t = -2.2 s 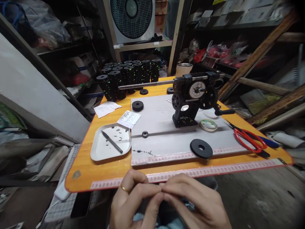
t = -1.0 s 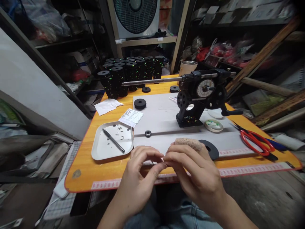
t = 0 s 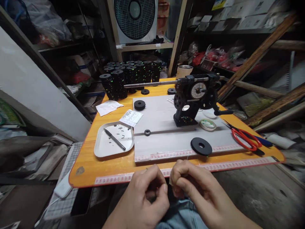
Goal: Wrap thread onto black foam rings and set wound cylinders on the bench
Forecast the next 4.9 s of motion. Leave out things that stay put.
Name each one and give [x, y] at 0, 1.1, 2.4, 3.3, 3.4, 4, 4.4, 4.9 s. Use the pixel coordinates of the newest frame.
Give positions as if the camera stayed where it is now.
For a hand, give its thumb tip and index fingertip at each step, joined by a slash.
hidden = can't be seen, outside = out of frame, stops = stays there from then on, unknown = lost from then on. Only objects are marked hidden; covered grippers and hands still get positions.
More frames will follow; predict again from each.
thin thread: [171, 181] [186, 170] [186, 168] [172, 184] [172, 186] [168, 182] [168, 178] [168, 176]
left hand: [171, 189]/[165, 195] [166, 175]/[158, 187] [172, 181]/[178, 187] [171, 185]/[173, 186] [172, 189]/[174, 189] [164, 183]/[167, 185] [167, 180]/[167, 183] [166, 176]/[163, 179]
right hand: [178, 177]/[179, 193] [199, 175]/[191, 166] [200, 168]/[189, 170] [184, 186]/[173, 186] [182, 187]/[174, 189] [180, 185]/[170, 186] [177, 179]/[167, 180] [177, 177]/[167, 175]

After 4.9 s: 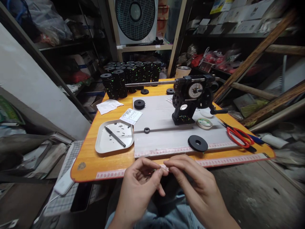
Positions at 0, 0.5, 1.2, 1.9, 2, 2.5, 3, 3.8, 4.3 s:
thin thread: [166, 169] [167, 169] [172, 173] [178, 178] [179, 182] [183, 183] [183, 183] [184, 187] [184, 186]
left hand: [164, 168]/[161, 171] [166, 168]/[157, 168] [175, 176]/[170, 173] [168, 174]/[174, 175] [173, 180]/[173, 176] [182, 181]/[179, 186] [182, 183]/[179, 190] [186, 184]/[183, 196] [185, 185]/[185, 191]
right hand: [174, 169]/[165, 167] [167, 178]/[166, 167] [176, 169]/[174, 172] [188, 158]/[189, 165] [189, 157]/[190, 165] [190, 159]/[191, 167] [192, 160]/[195, 171] [192, 164]/[195, 176] [188, 166]/[191, 179]

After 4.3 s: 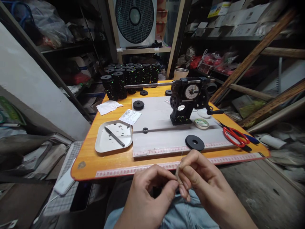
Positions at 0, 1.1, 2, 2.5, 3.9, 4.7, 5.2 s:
thin thread: [179, 182] [177, 180] [177, 181] [173, 180] [174, 175] [170, 176] [166, 173]
left hand: [180, 181]/[180, 187] [174, 182]/[175, 183] [176, 187]/[177, 186] [170, 182]/[168, 185] [175, 183]/[168, 186] [164, 180]/[171, 178] [166, 170]/[164, 177]
right hand: [183, 163]/[185, 176] [179, 163]/[183, 174] [180, 165]/[183, 178] [183, 163]/[181, 168] [185, 172]/[179, 173] [178, 176]/[172, 183] [173, 175]/[167, 176]

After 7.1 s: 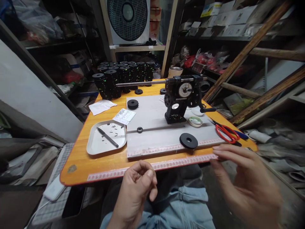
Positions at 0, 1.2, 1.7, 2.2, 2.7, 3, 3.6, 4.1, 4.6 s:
thin thread: [179, 165] [159, 188] [159, 162] [159, 147] [154, 160] [159, 161] [161, 166] [161, 164] [164, 165]
left hand: [156, 168]/[153, 176] [143, 186]/[142, 198] [153, 148]/[150, 155] [154, 138]/[151, 140] [154, 146]/[151, 150] [155, 155]/[151, 160] [162, 163]/[159, 169] [164, 162]/[161, 168] [162, 165]/[164, 168]
right hand: [211, 162]/[209, 155] [177, 189]/[173, 194] [175, 167]/[166, 165] [197, 180]/[186, 170] [153, 162]/[153, 163] [167, 162]/[164, 166] [166, 165]/[162, 165] [167, 165]/[162, 166] [168, 166]/[166, 169]

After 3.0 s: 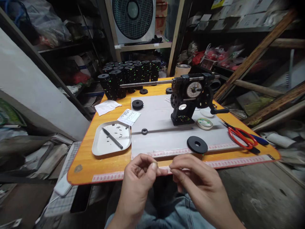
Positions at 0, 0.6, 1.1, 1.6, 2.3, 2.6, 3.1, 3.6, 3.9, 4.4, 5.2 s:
thin thread: [164, 167] [167, 173] [167, 171] [170, 172] [169, 170] [169, 169] [168, 169] [168, 165] [164, 166] [167, 176] [162, 174]
left hand: [160, 161]/[156, 165] [168, 170]/[164, 176] [170, 170]/[166, 175] [167, 172]/[169, 175] [167, 173]/[165, 175] [169, 173]/[165, 175] [164, 170]/[161, 172] [161, 168]/[156, 170] [162, 172]/[158, 175] [163, 179]/[161, 185] [161, 171]/[155, 176]
right hand: [173, 169]/[170, 173] [172, 172]/[168, 172] [173, 172]/[168, 173] [175, 174]/[172, 178] [175, 170]/[173, 175] [176, 169]/[174, 174] [177, 168]/[175, 174] [184, 165]/[180, 166] [188, 166]/[182, 160] [172, 168]/[164, 161] [204, 164]/[200, 152]

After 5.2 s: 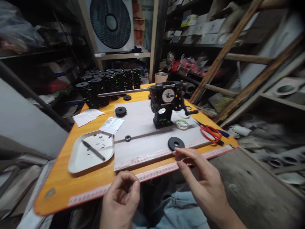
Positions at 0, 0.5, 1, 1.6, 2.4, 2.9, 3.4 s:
thin thread: [143, 180] [140, 177] [137, 174] [140, 173] [138, 179] [131, 178] [132, 169]
blue-handled pliers: [217, 133] [217, 133] [222, 134] [239, 141] hidden hidden [179, 175]
right hand: [180, 163]/[175, 152] [222, 143]/[223, 129] [221, 141]/[218, 125] [234, 146]/[232, 137] unknown

